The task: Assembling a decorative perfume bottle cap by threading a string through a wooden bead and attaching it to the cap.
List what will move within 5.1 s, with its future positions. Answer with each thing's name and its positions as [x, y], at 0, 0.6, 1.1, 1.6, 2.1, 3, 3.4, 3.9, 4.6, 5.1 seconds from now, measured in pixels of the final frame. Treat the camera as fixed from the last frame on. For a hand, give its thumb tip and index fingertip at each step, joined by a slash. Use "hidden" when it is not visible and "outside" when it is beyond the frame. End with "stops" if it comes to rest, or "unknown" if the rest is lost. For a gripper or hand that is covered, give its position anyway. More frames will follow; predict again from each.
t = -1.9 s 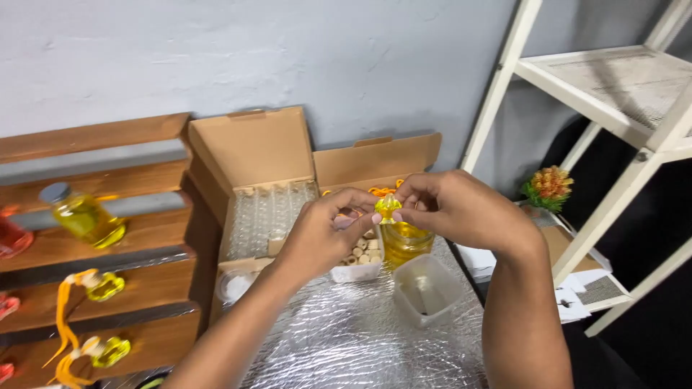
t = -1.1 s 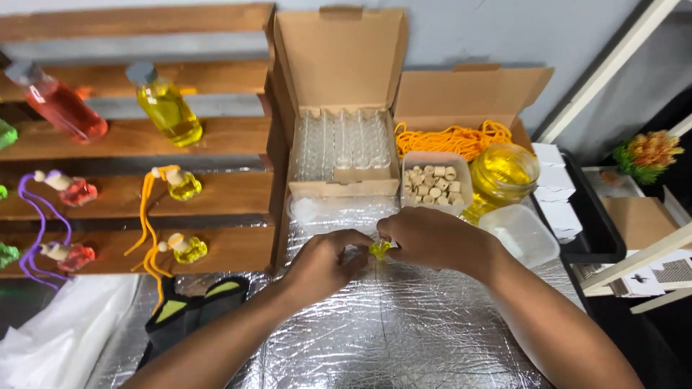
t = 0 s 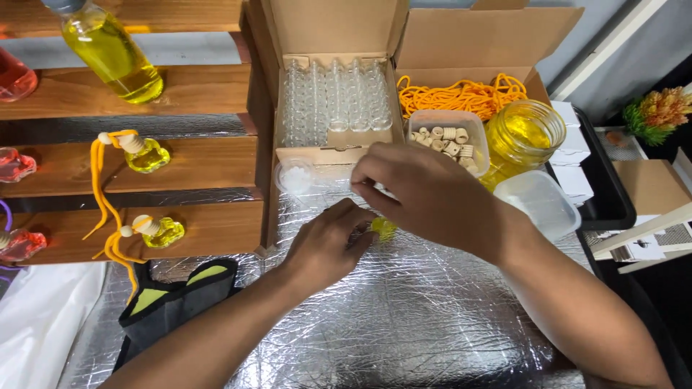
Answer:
small glass perfume bottle of yellow liquid: [383, 228] [381, 227] [382, 227] [383, 228] [385, 227] [381, 223] [379, 222] [379, 224] [397, 234] [397, 234]
left hand: [372, 234]/[378, 220] [369, 235]/[374, 224] [368, 236]/[374, 223] [370, 236]/[377, 221] [372, 238]/[377, 220] [370, 235]/[377, 221] [368, 235]/[378, 223] [370, 233]/[378, 224] [390, 250]/[387, 240] [389, 249]/[389, 240]
right hand: [355, 191]/[362, 188] [300, 179]/[297, 183] [299, 173]/[302, 173] [390, 211]/[379, 206] [399, 213]/[397, 203] [400, 217]/[383, 212] [405, 218]/[380, 213] [410, 224]/[383, 218] [394, 255]/[391, 209] [396, 258]/[393, 211]

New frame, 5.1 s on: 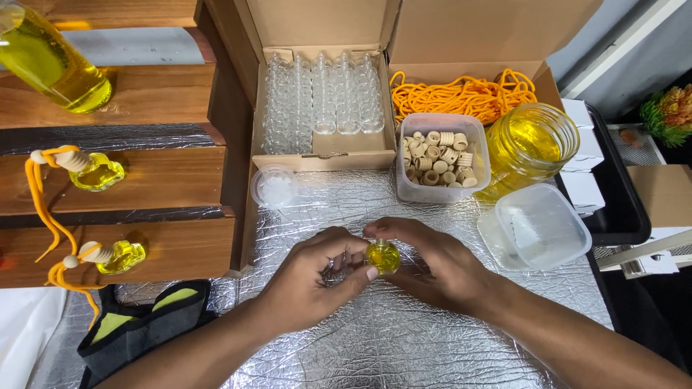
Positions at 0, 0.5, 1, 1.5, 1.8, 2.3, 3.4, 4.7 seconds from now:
small glass perfume bottle of yellow liquid: [383, 256] [385, 264] [382, 261] [386, 254] [385, 254] [379, 265] [372, 236] [372, 241]
left hand: [373, 275]/[374, 264] [369, 270]/[394, 266] [370, 263]/[378, 250] [367, 263]/[370, 244] [367, 264]/[368, 244] [376, 283]/[392, 257] [362, 257]/[357, 220] [367, 252]/[369, 223]
right hand: [382, 280]/[378, 231] [374, 289]/[384, 236] [375, 286]/[384, 232] [383, 279]/[390, 226] [383, 280]/[388, 224] [378, 292]/[382, 236] [382, 269]/[386, 218] [375, 259]/[378, 223]

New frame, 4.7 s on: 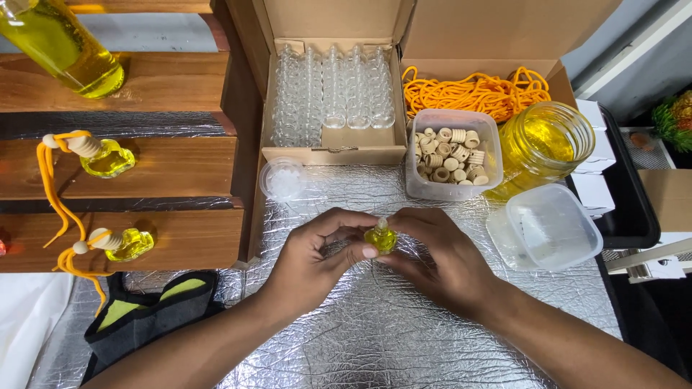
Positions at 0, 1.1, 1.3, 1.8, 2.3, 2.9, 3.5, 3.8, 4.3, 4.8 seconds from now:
small glass perfume bottle of yellow liquid: [381, 238] [362, 204] stops
ribbed wooden bottle cap: hidden hidden hidden hidden hidden hidden [396, 237] [393, 253] [400, 263] [398, 265]
left hand: [377, 248]/[379, 219] [352, 209]/[358, 192] [351, 209]/[357, 190] [330, 208]/[337, 204] [381, 278]/[391, 274] [385, 282]/[394, 277] [380, 257]/[386, 242] [380, 256]/[387, 246] [387, 268]/[397, 262] [388, 271]/[400, 268]
right hand: [384, 255]/[387, 220] [386, 237]/[372, 210] [385, 238]/[373, 213] [387, 243]/[376, 233] [456, 151]/[448, 158] [427, 152]/[443, 169] [399, 251]/[401, 229] [391, 274]/[406, 241] [396, 271]/[403, 258] [395, 278]/[405, 257]

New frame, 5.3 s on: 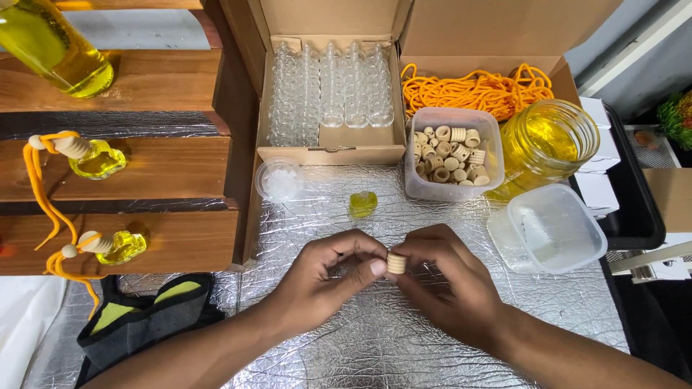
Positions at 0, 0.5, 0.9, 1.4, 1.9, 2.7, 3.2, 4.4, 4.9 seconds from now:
ribbed wooden bottle cap: [396, 264] [393, 264] [392, 259] [386, 260] [392, 276] [390, 275] [391, 274] [365, 239] [365, 242]
orange string: hidden hidden hidden hidden hidden [419, 38] outside [384, 312] [410, 306]
left hand: [384, 271]/[392, 265] [387, 276]/[392, 268] [386, 274]/[392, 246] [388, 279]/[392, 257] [390, 288]/[390, 276] [389, 285]/[386, 272] [388, 285]/[385, 274] [362, 246]/[372, 225] [362, 255]/[367, 229]
right hand: [397, 276]/[397, 251] [392, 278]/[392, 247] [394, 276]/[397, 253] [404, 281]/[399, 266] [478, 98]/[488, 78] [418, 53]/[438, 49] outside [393, 249]/[382, 253] [393, 252]/[387, 246]

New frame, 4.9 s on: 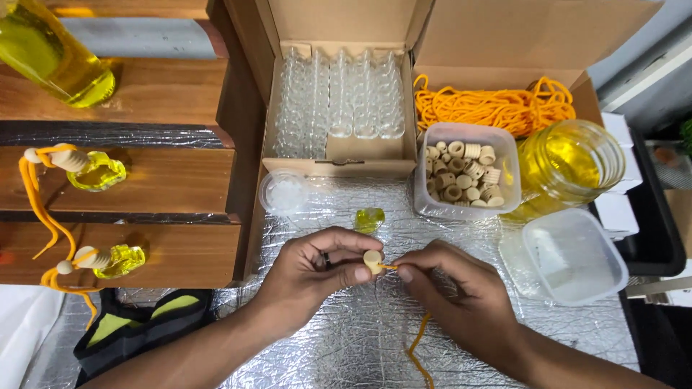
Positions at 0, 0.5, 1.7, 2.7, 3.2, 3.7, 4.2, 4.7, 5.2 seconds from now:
ribbed wooden bottle cap: [373, 261] [373, 265] [379, 274] [384, 292] [379, 280] [381, 273] [386, 272] [390, 275] [404, 261]
orange string: [418, 335] [415, 334] [411, 336] [406, 346] [402, 343] [413, 342] [413, 343] [410, 337] [433, 338]
left hand: [370, 276]/[376, 248] [372, 280]/[375, 254] [381, 292]/[380, 268] [390, 312]/[384, 287] [383, 299]/[378, 278] [378, 292]/[375, 265] [372, 273]/[383, 261] [365, 271]/[368, 269] [305, 230]/[317, 239]
right hand: [402, 276]/[396, 269] [400, 280]/[408, 280] [393, 281]/[392, 277] [392, 283]/[382, 288] [393, 278]/[378, 277] [400, 289]/[398, 258] [393, 288]/[388, 263] [397, 291]/[393, 267] [407, 278]/[415, 249]

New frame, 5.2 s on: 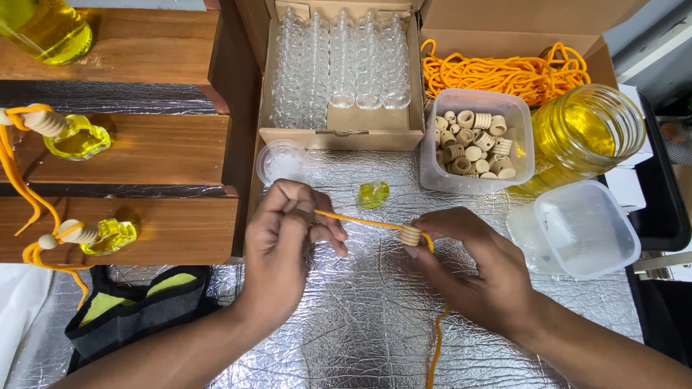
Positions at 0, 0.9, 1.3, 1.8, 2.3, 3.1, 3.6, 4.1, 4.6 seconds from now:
ribbed wooden bottle cap: [410, 236] [408, 234] [424, 218] [392, 263] [399, 250] [403, 239] [392, 256] [404, 240] [411, 235]
orange string: [441, 313] [425, 300] [445, 280] [430, 317] [424, 296] [392, 287] [404, 295] [414, 278] [384, 236]
left hand: [306, 204]/[318, 214] [357, 242]/[359, 243] [359, 258]/[365, 261] [376, 253]/[393, 256] [363, 250]/[367, 255] [388, 268]/[417, 272] [384, 253]/[413, 268] [373, 240]/[403, 237] [362, 236]/[404, 232]
right hand: [413, 254]/[423, 224] [416, 254]/[419, 224] [425, 235]/[435, 204] [394, 279]/[402, 251] [404, 264]/[412, 237] [407, 259]/[415, 232] [389, 269]/[386, 240] [408, 253]/[401, 226] [413, 253]/[407, 220]

